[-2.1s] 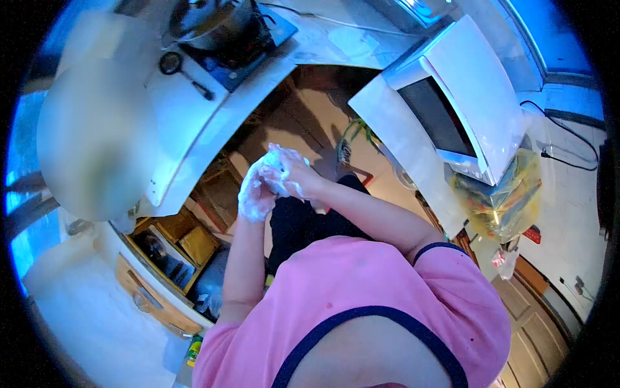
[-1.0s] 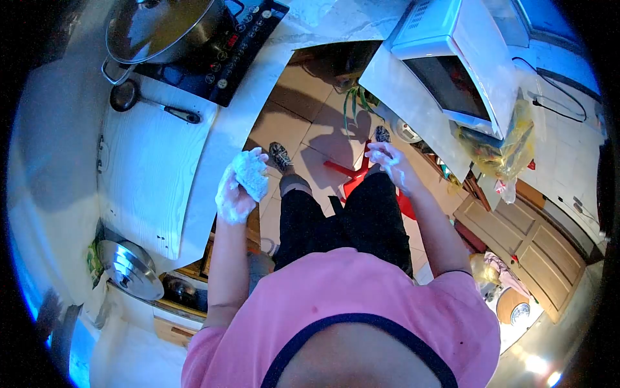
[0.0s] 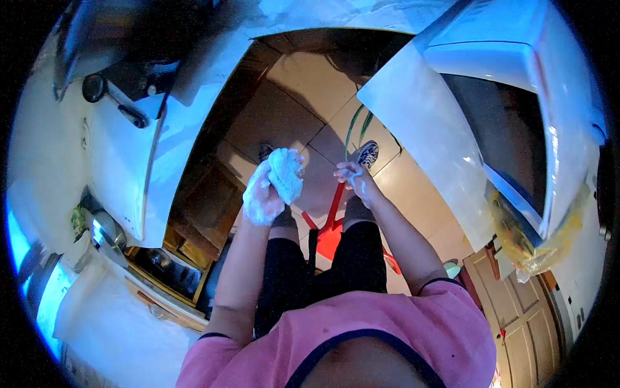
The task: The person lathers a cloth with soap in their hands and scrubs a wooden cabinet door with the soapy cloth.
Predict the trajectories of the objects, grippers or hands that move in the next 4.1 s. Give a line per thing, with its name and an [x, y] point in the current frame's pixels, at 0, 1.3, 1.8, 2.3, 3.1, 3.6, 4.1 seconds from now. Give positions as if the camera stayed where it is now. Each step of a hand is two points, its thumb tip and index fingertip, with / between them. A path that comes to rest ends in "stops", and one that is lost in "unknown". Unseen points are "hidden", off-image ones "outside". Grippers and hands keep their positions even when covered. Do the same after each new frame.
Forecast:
soapy light cloth: [285, 175] [297, 122] [308, 95] [307, 113] [285, 97] [304, 107] [305, 110]
red folding stool: [331, 238] [318, 238] [319, 195] [305, 184] [317, 194] [314, 183] [314, 183]
left hand: [269, 159]/[289, 151] [287, 114]/[297, 110] [299, 82]/[313, 79] [298, 103]/[311, 100] [271, 88]/[286, 81] [295, 102]/[304, 91] [296, 99]/[308, 99]
right hand: [341, 173]/[337, 166] [310, 189]/[312, 187] [316, 164]/[318, 163] [299, 142]/[303, 139] [297, 143]/[302, 141] [322, 116]/[325, 105] [348, 59]/[348, 51]

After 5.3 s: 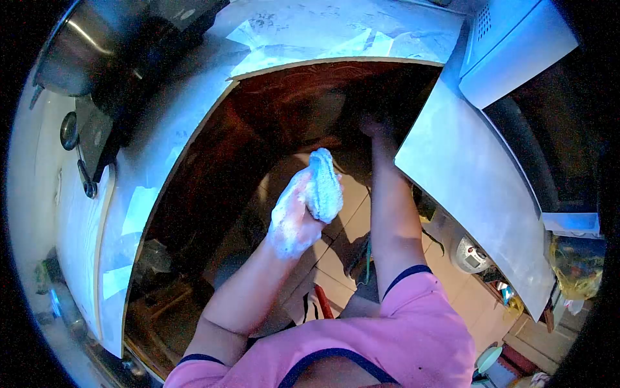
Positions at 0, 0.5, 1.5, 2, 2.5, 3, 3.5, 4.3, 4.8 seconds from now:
soapy light cloth: [325, 185] [321, 186] [357, 211] [354, 217] [363, 210] [353, 160] [372, 140] hidden hidden
left hand: [308, 170]/[325, 164] [302, 171]/[320, 167] [356, 153]/[355, 148] [373, 123]/[370, 117] [367, 124]/[366, 112] [364, 120]/[367, 108] [369, 121]/[364, 106] [380, 130]/[381, 126] [378, 127]/[374, 123]
right hand: [370, 104]/[373, 103] [377, 93]/[374, 93] [365, 210]/[360, 183] [364, 223]/[353, 201] [369, 216]/[360, 191] [371, 140]/[366, 133] [382, 129]/[377, 122] [380, 139]/[374, 132] [379, 145]/[372, 138]

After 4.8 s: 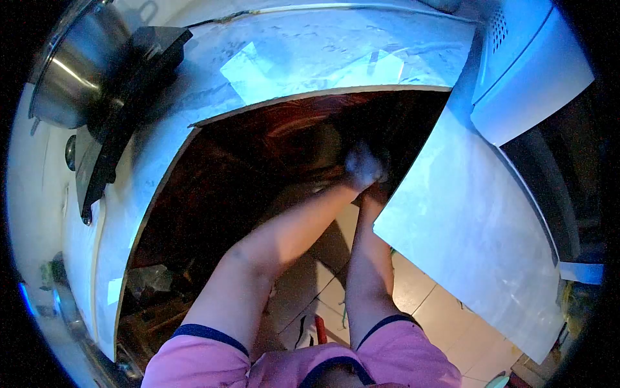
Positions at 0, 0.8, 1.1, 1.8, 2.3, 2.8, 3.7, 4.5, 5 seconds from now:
soapy light cloth: hidden [290, 212] [250, 244] [281, 245] [292, 256] [295, 246] [317, 228] [306, 225] [305, 225]
left hand: [384, 154]/[380, 149] [273, 208]/[289, 196] [231, 238]/[247, 226] [265, 230]/[284, 222] [276, 239]/[297, 231] [281, 234]/[300, 227] [304, 217]/[322, 210] [290, 213]/[306, 207] [285, 213]/[299, 208]
right hand: [386, 172]/[379, 163] [324, 178]/[317, 169] [355, 167]/[359, 160] [389, 133]/[407, 124] [383, 147]/[401, 137] [384, 132]/[383, 123] [378, 136]/[380, 130] [393, 120]/[388, 117] [394, 142]/[389, 135]

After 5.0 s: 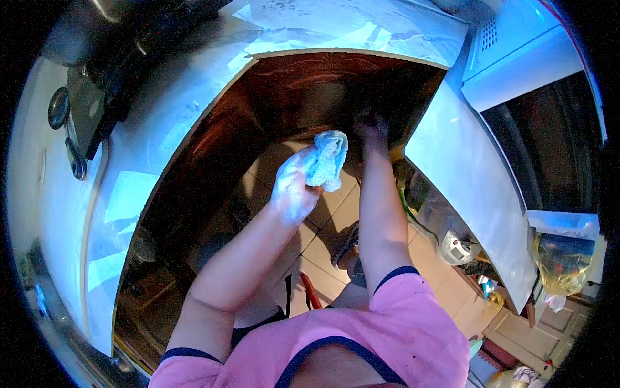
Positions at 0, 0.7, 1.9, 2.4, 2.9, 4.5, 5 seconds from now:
soapy light cloth: [326, 160] [325, 153] [288, 275] [291, 277] [306, 202] [357, 82] [395, 87]
left hand: [310, 149]/[321, 146] [308, 153]/[321, 148] [264, 269]/[271, 274] [279, 264]/[289, 264] [289, 201]/[293, 197] [233, 158]/[234, 152] [250, 158]/[251, 152]
right hand: [377, 112]/[373, 106] [368, 106]/[364, 99] [297, 264]/[277, 253] [294, 276]/[298, 264] [307, 199]/[324, 178] [357, 62]/[356, 60] [386, 63]/[381, 64]

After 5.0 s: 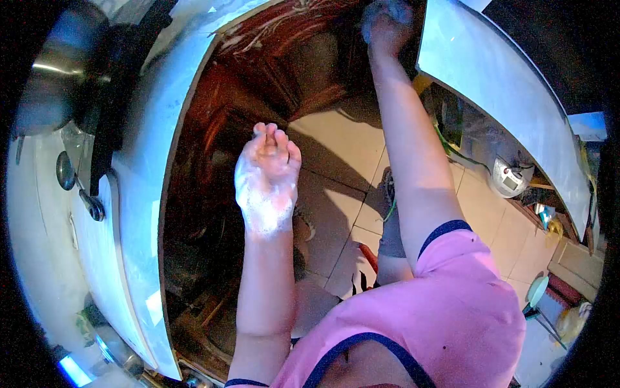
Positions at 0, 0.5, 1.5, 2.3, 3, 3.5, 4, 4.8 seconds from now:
soapy light cloth: [386, 16] [381, 15] [312, 24] [281, 35] [336, 16] [255, 52] [242, 67] [253, 78]
right hand: outside outside/[369, 1] [309, 16]/[323, 7] [281, 32]/[291, 16] [327, 8]/[339, 2] [254, 59]/[260, 45] [244, 74]/[251, 62] [245, 76]/[253, 66]

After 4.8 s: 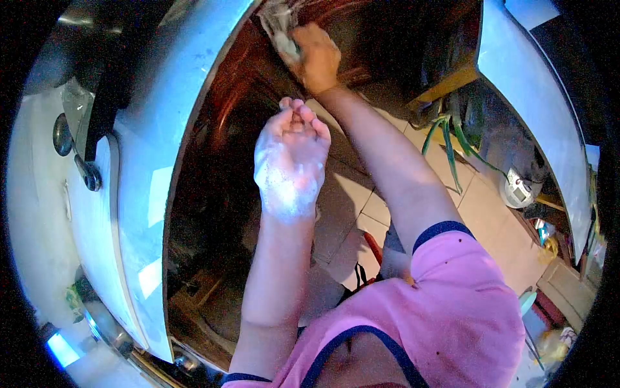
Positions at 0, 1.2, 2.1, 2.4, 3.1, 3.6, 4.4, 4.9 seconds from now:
soapy light cloth: [288, 45] [279, 35] [362, 17] [322, 31] [332, 27] [322, 27] [331, 27] [330, 24]
left hand: [288, 109]/[287, 103] [301, 103]/[299, 94] [322, 97]/[321, 91] [331, 96]/[329, 89] [335, 95]/[332, 89] [343, 95]/[343, 87] [334, 94]/[333, 88] [333, 94]/[332, 88]
right hand: [279, 42]/[291, 33] [282, 46]/[282, 29] [350, 13]/[362, 7] [320, 28]/[337, 17] [328, 25]/[346, 14] [322, 31]/[334, 16] [327, 23]/[342, 15] [328, 21]/[343, 11]

